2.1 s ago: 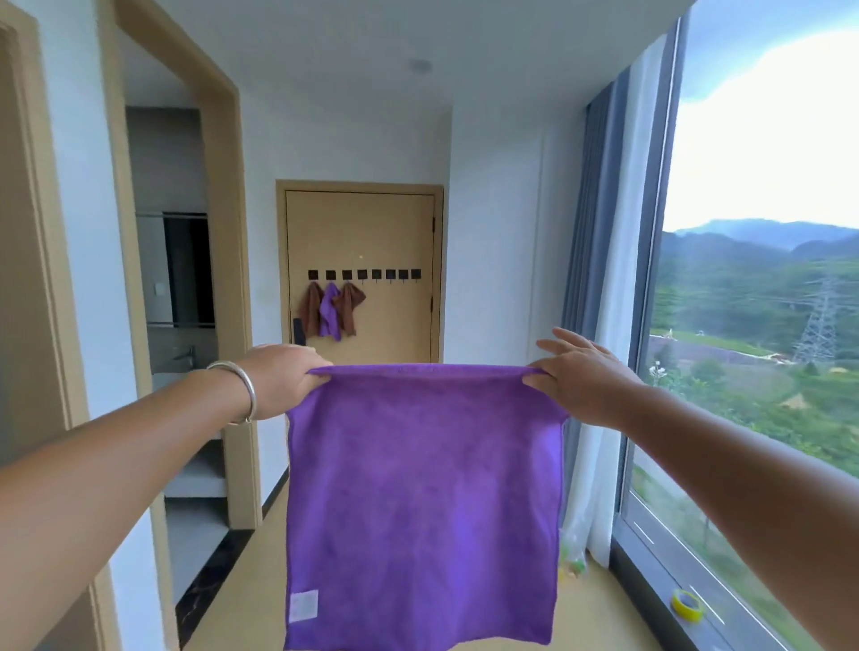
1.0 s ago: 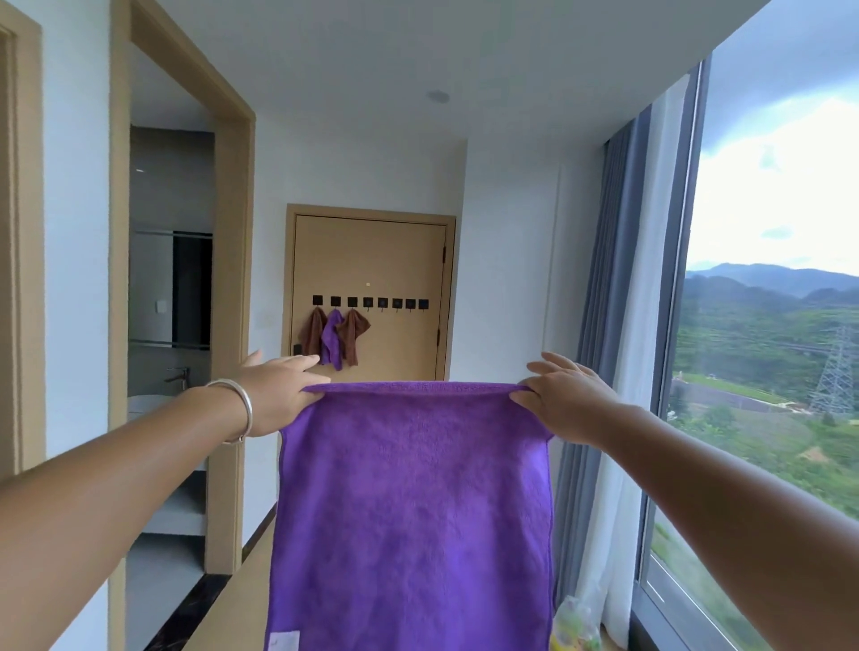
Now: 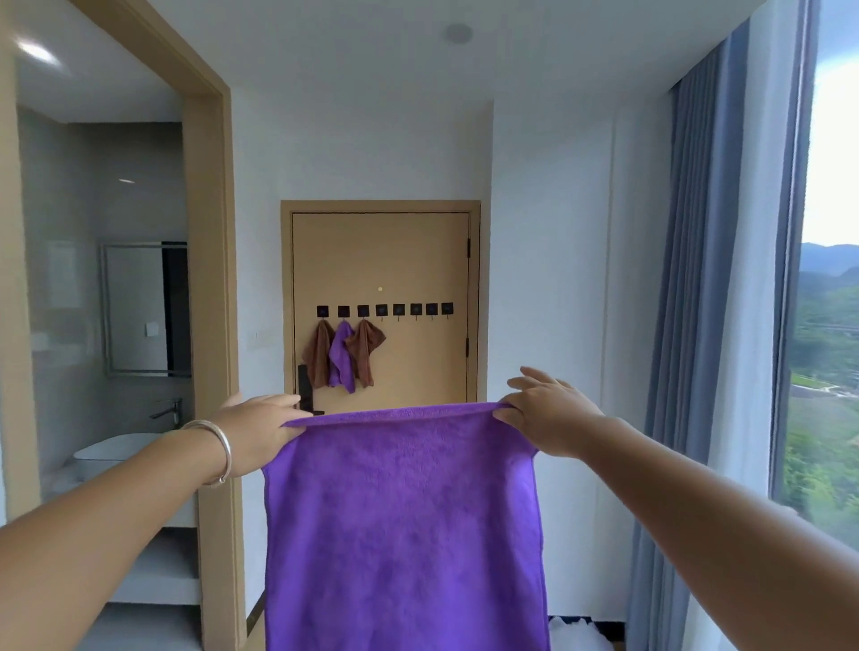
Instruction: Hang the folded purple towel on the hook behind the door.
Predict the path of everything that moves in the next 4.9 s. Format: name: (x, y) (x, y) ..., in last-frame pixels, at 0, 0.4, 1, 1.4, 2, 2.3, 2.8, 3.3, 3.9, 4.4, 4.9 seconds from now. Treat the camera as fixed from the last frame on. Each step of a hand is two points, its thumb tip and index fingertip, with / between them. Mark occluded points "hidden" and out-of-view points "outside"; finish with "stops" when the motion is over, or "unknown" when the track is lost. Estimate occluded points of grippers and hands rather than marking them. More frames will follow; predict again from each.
purple towel: (405, 534) (430, 478) (420, 422) (415, 409) (401, 385) (389, 382) (373, 366) (377, 354) (377, 348) (376, 347) (382, 356)
left hand: (304, 416)/(322, 414) (352, 391)/(361, 390) (368, 359)/(373, 358) (366, 362)/(370, 360) (365, 343)/(364, 342) (357, 345)/(357, 346) (345, 336)/(349, 335) (353, 323)/(354, 318) (347, 324)/(360, 322) (362, 320)/(366, 319) (375, 339)/(379, 339)
right hand: (495, 406)/(497, 404) (498, 382)/(498, 390) (468, 358)/(471, 363) (450, 355)/(456, 359) (430, 338)/(432, 341) (416, 341)/(419, 344) (398, 332)/(403, 336) (402, 321)/(403, 326) (402, 319)/(393, 320) (393, 322)/(391, 321) (387, 335)/(386, 333)

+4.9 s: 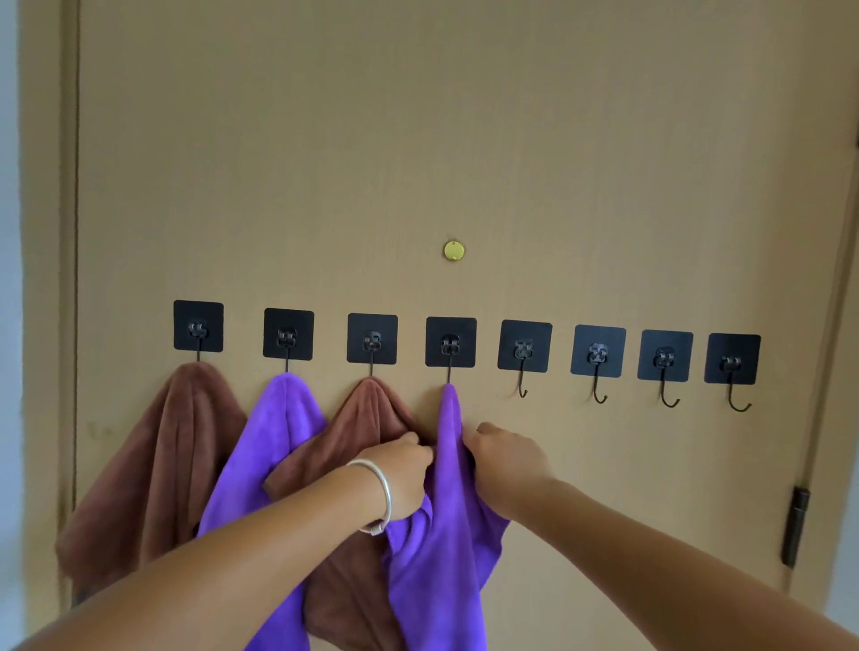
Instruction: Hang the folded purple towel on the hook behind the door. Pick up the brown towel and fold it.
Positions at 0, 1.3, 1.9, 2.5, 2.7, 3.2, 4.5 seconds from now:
purple towel: (443, 544) (471, 432) hidden hidden hidden hidden hidden
left hand: (420, 474)/(435, 466) (822, 461)/(833, 410) unknown
right hand: (474, 454)/(464, 440) outside unknown

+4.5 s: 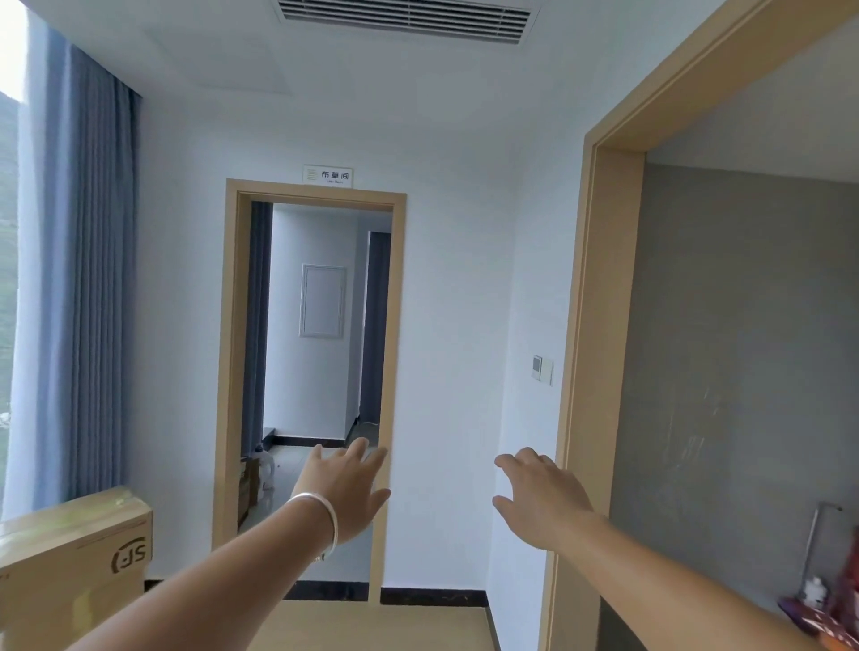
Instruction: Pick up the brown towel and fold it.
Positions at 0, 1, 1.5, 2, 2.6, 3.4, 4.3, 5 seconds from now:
left hand: (389, 487)/(383, 444) (416, 398)/(412, 383) (415, 378)/(413, 367) (393, 372)/(388, 362) (314, 383)/(303, 375) (160, 447)/(135, 444) (107, 576)/(81, 599) outside
right hand: (495, 487)/(497, 454) (471, 409)/(473, 396) (455, 385)/(459, 376) (423, 374)/(423, 366) (340, 381)/(337, 375) (195, 432)/(179, 428) (101, 535)/(78, 546) (103, 649)/outside

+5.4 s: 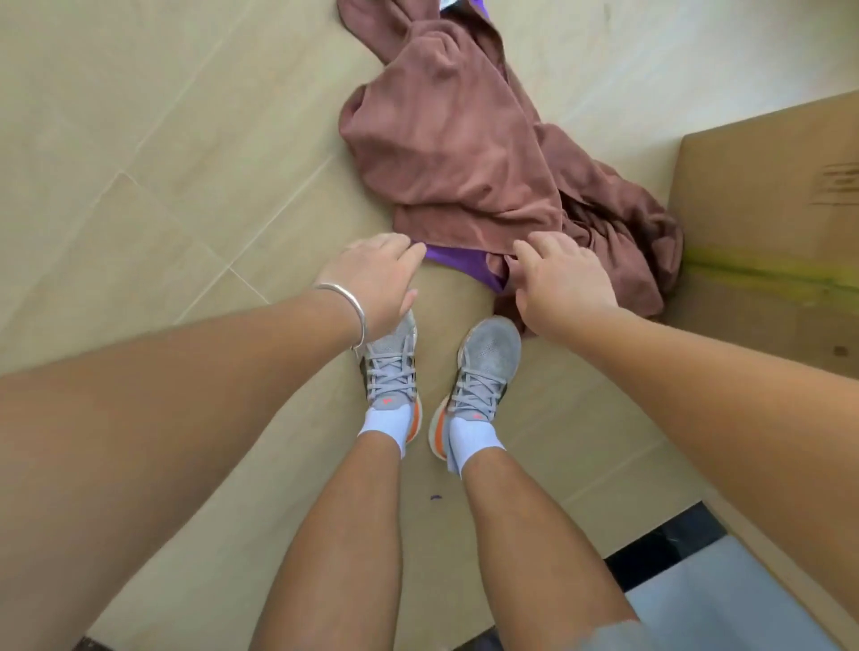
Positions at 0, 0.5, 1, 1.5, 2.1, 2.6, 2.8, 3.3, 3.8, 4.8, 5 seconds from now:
brown towel: (450, 148) (449, 160) (440, 94) hidden hidden outside outside (214, 372) (299, 273) (236, 222) (234, 220)
left hand: (414, 285)/(416, 241) (420, 234)/(426, 196) (382, 163)/(383, 165) unknown
right hand: (524, 285)/(522, 246) (511, 237)/(511, 203) (536, 167)/(533, 162) unknown

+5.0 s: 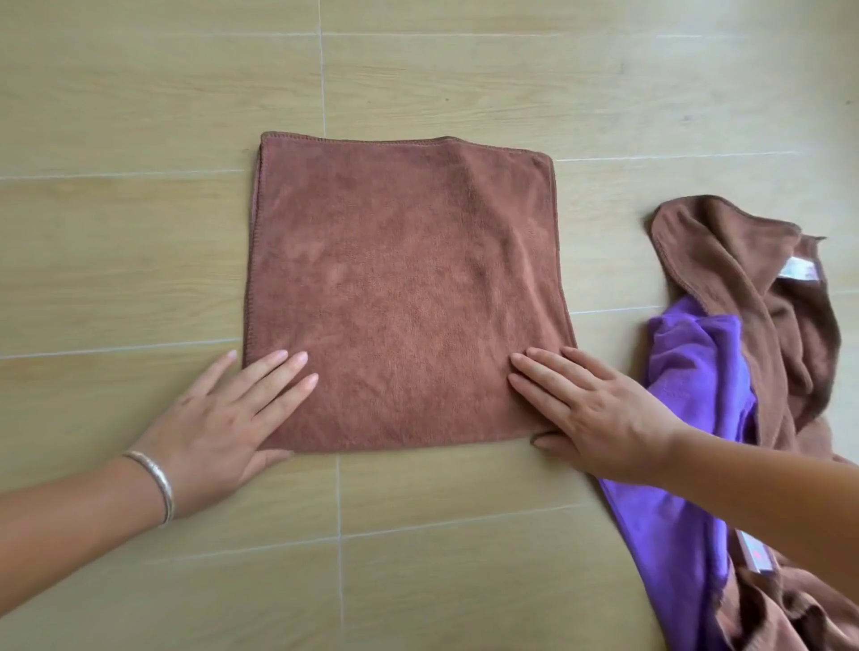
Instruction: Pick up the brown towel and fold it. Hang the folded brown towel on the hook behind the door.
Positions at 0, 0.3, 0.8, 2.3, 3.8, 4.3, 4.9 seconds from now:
left hand: (288, 449)/(302, 374) (244, 419)/(278, 357) unknown
right hand: (537, 438)/(517, 376) (552, 400)/(533, 363) unknown

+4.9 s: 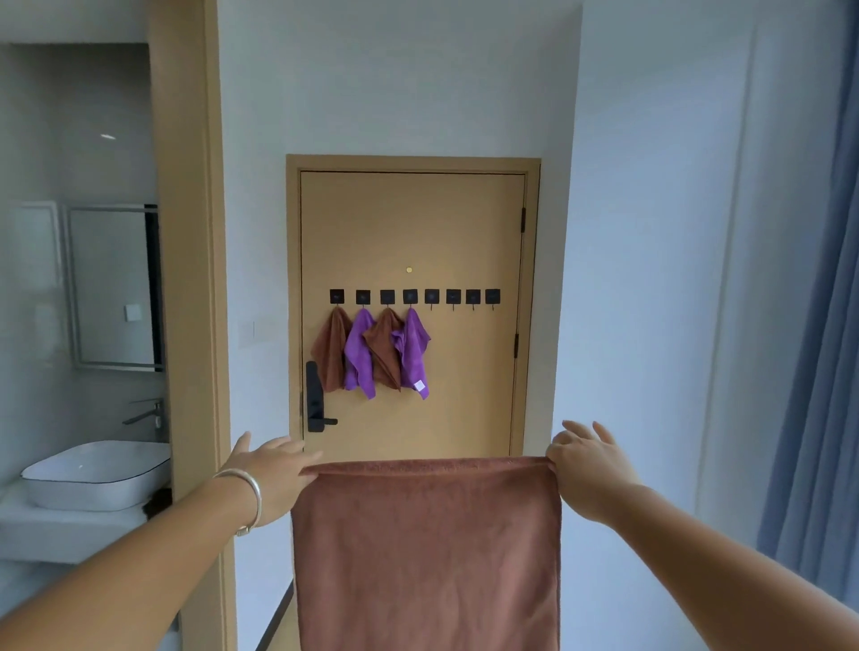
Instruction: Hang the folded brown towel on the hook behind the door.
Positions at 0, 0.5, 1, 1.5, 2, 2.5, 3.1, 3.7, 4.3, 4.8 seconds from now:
brown towel: (428, 564) (441, 436) (427, 409) (411, 364) (421, 359) (431, 338) (429, 335) (426, 337) (426, 346) (439, 343)
left hand: (304, 466)/(315, 461) (359, 369)/(363, 364) (370, 363)/(375, 360) (369, 328)/(373, 324) (385, 322)/(391, 320) (396, 316)/(402, 315) (403, 306)/(410, 301) (416, 311)/(417, 309) (428, 320)/(430, 317) (435, 327)/(439, 327)
right hand: (559, 459)/(545, 454) (523, 365)/(519, 373) (490, 361)/(488, 367) (467, 333)/(467, 336) (466, 322)/(465, 325) (471, 310)/(464, 310) (453, 303)/(448, 299) (436, 305)/(445, 304) (436, 313)/(435, 314) (436, 315)/(433, 312)

